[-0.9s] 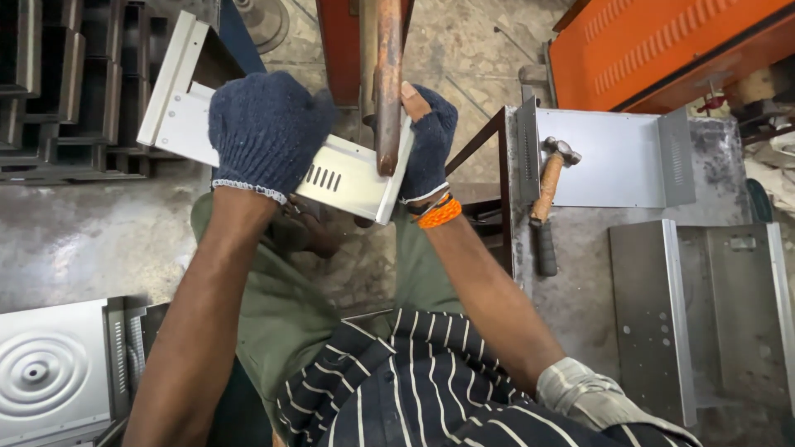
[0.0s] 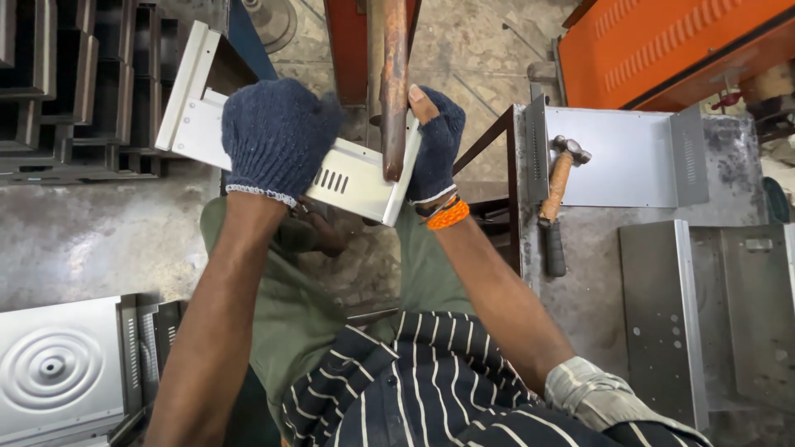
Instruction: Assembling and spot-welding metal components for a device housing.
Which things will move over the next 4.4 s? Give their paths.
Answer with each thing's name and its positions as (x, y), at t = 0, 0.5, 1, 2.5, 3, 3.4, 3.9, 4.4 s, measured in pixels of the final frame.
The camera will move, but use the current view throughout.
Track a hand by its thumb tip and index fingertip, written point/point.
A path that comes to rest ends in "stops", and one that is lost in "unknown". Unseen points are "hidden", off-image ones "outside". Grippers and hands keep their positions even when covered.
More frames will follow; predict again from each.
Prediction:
vented sheet-metal housing: (298, 147) (303, 147) (300, 117) (392, 371) outside outside outside outside
left hand: (336, 98)/(308, 131) (338, 106)/(314, 137) (340, 77)/(312, 106) (383, 196)/(365, 235) outside (737, 429)/(769, 393) (689, 354)/(704, 329) (591, 261)/(595, 241)
right hand: (417, 91)/(407, 115) (418, 99)/(413, 120) (418, 70)/(412, 102) (524, 135)/(460, 186) (765, 250)/(724, 288) outside outside (584, 222)/(590, 224)

